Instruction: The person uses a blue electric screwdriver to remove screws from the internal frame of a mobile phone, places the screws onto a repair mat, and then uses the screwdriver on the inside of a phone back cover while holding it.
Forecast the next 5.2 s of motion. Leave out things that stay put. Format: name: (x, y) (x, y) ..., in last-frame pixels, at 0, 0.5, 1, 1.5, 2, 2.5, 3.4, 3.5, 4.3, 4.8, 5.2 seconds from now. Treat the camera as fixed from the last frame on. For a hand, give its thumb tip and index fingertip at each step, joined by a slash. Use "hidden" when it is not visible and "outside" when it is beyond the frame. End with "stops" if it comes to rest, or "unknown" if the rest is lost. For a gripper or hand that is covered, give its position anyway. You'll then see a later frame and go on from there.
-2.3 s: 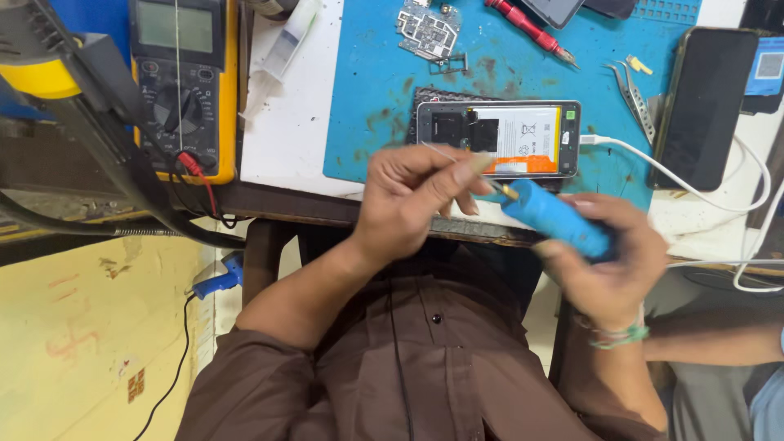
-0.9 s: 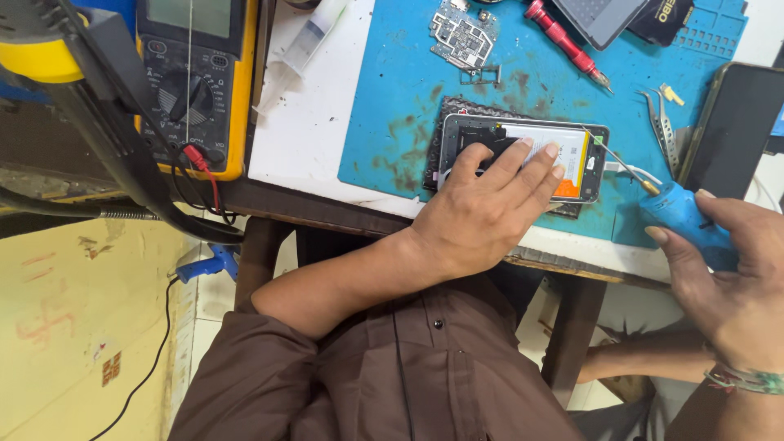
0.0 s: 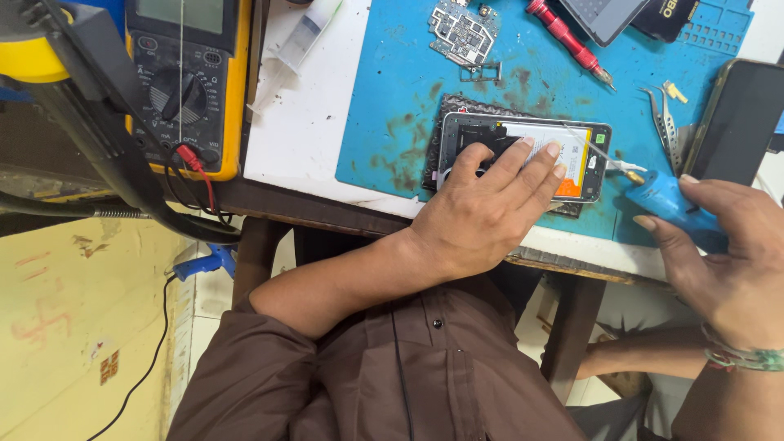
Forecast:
blue electric screwdriver: (676, 208) (663, 199) (660, 193) (648, 180) (631, 171) (607, 165) (587, 158) (585, 159) (580, 170) stops
left hand: (532, 207)/(558, 163) (531, 208)/(555, 166) (534, 208)/(558, 165) (533, 208)/(555, 163) (529, 210)/(553, 167) (503, 213)/(497, 151) (480, 220)/(421, 96) stops
right hand: (647, 219)/(691, 193) (638, 211)/(681, 185) (640, 207)/(679, 178) (631, 200)/(659, 158) (616, 190)/(639, 144) (601, 186)/(611, 138) (591, 185)/(592, 138) (591, 182)/(589, 136) (574, 195)/(585, 150) (579, 203)/(580, 153) (582, 203)/(582, 157)

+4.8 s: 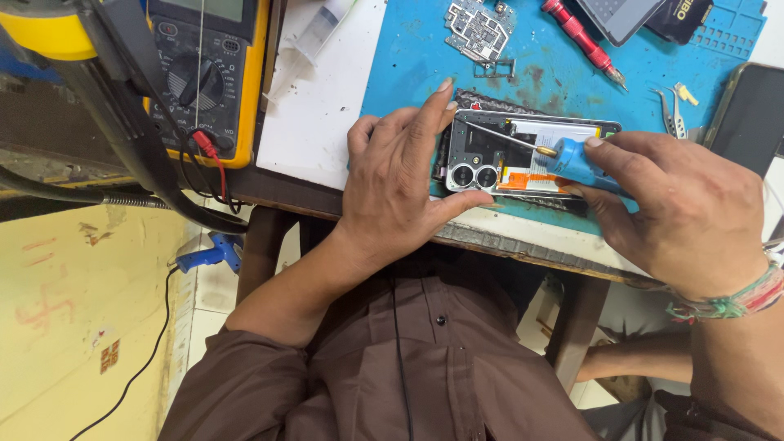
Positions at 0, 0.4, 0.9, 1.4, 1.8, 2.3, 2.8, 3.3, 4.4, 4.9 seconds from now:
blue electric screwdriver: (590, 167) (590, 168) (592, 173) (591, 174) (589, 177) (590, 183) (593, 180) (570, 259) (540, 295) (541, 295)
opened phone with exposed battery: (533, 154) (532, 155) (534, 155) (535, 156) (535, 156) (536, 156) (536, 156) (542, 137) stops
left hand: (492, 212)/(442, 87) (492, 213)/(441, 89) (493, 213)/(442, 87) (493, 211)/(445, 88) (493, 211)/(444, 88) (493, 211)/(444, 89) (493, 209)/(444, 90) (496, 215)/(464, 113) (489, 225)/(475, 147) (489, 226)/(475, 147)
right hand: (591, 198)/(594, 148) (594, 198)/(596, 152) (596, 199)/(595, 149) (599, 203)/(596, 152) (603, 207)/(595, 158) (610, 215)/(591, 163) (614, 208)/(597, 160) (546, 268)/(584, 232) (522, 297)/(555, 273) (526, 296)/(557, 270)

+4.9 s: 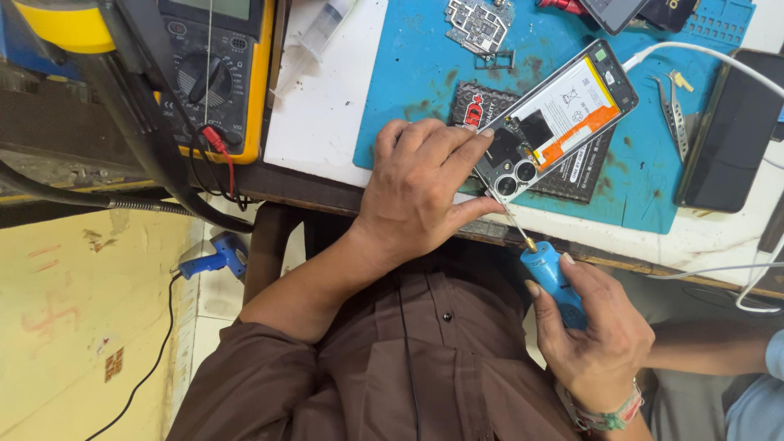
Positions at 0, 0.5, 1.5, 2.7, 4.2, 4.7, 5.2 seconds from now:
blue electric screwdriver: (552, 282) (554, 281) (551, 280) (539, 264) (545, 307) (635, 268) (657, 230)
opened phone with exposed battery: (554, 121) (555, 121) (557, 121) (556, 121) (560, 121) (560, 121) (543, 139)
left hand: (500, 214)/(485, 134) (501, 214)/(485, 134) (500, 214)/(487, 131) (505, 219)/(473, 102) (444, 260)/(448, 253) (402, 150)/(389, 106) (501, 206)/(481, 123)
right hand: (537, 283)/(568, 256) (538, 283)/(569, 256) (535, 284)/(567, 255) (523, 268)/(557, 241) (538, 328)/(538, 285) (624, 271)/(647, 239) (631, 223)/(679, 208)

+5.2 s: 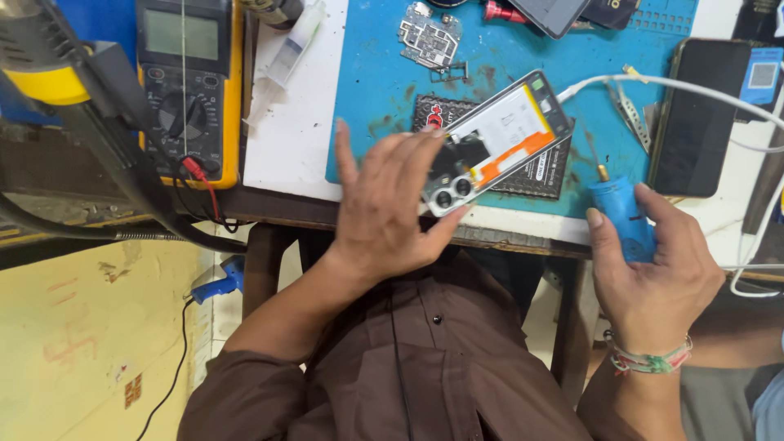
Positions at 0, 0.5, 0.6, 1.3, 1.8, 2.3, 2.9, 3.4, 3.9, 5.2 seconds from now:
blue electric screwdriver: (622, 220) (587, 217) (585, 217) (592, 214) (600, 216) (598, 218) (600, 225) (597, 232) (602, 244) (602, 254)
opened phone with exposed battery: (492, 142) (466, 147) stops
left hand: (465, 210)/(432, 133) (513, 188)/(526, 126) (510, 182)/(532, 122) stops
right hand: (598, 216)/(640, 198) (562, 211)/(603, 193) (561, 213)/(602, 196) (570, 210)/(608, 195) (581, 214)/(615, 197) (575, 215)/(613, 198) (580, 223)/(617, 207) (576, 226)/(614, 212) (578, 238)/(617, 224) (577, 246)/(616, 233)

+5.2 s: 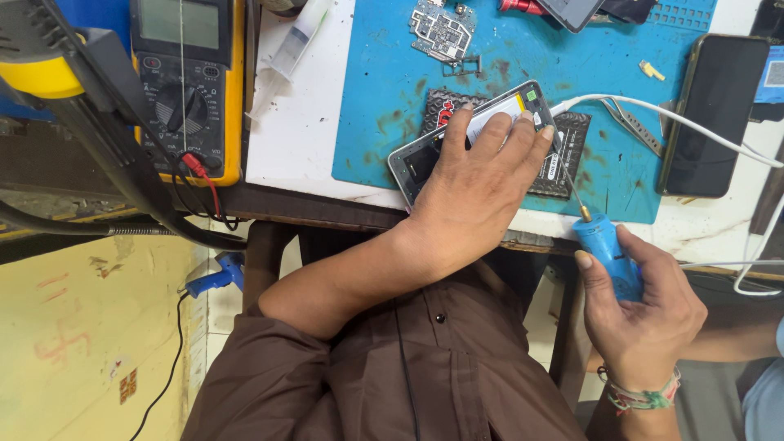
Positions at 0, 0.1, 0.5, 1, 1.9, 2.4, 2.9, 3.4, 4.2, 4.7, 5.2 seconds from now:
blue electric screwdriver: (609, 257) (609, 258) (600, 258) (615, 265) (633, 267) (643, 263) (643, 264) (641, 264) (633, 266) (588, 309) (551, 333)
left hand: (512, 182)/(546, 123) (509, 183)/(546, 124) (514, 177)/(550, 107) (522, 211)/(543, 109) (516, 208)/(528, 151) (514, 206)/(526, 154) (513, 206)/(525, 154) (515, 206)/(526, 155) (516, 208)/(528, 155) (498, 284)/(498, 274) (434, 298)/(435, 297)
right hand: (584, 249)/(623, 237) (585, 251)/(625, 236) (578, 253)/(615, 241) (593, 261)/(629, 246) (613, 269)/(651, 250) (622, 268)/(657, 241) (624, 270)/(658, 245) (623, 269)/(659, 244) (612, 267)/(650, 244) (575, 327)/(590, 286) (553, 361)/(540, 308)

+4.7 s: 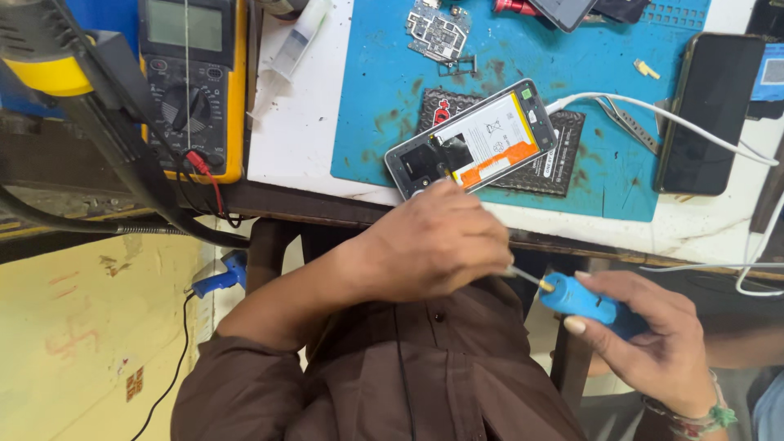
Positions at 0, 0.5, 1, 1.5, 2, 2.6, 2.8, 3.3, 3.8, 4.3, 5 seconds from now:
blue electric screwdriver: (586, 304) (549, 327) (600, 265) (584, 215) (582, 212) (574, 224) (573, 225) (583, 224) (579, 225) stops
opened phone with exposed battery: (470, 147) (470, 147) (470, 147) (469, 145) (462, 149) (461, 160) stops
left hand: (496, 278)/(495, 267) (433, 290)/(433, 288) (436, 262)/(404, 265) (492, 178)/(515, 127) (485, 193)/(507, 141) (502, 191)/(532, 128) stops
right hand: (573, 322)/(587, 281) (551, 355)/(538, 304) (584, 270)/(613, 241) (560, 213)/(600, 188) (562, 211)/(597, 192) (555, 224)/(591, 199) (553, 222)/(589, 205) (563, 222)/(598, 207) (558, 222)/(594, 208) stops

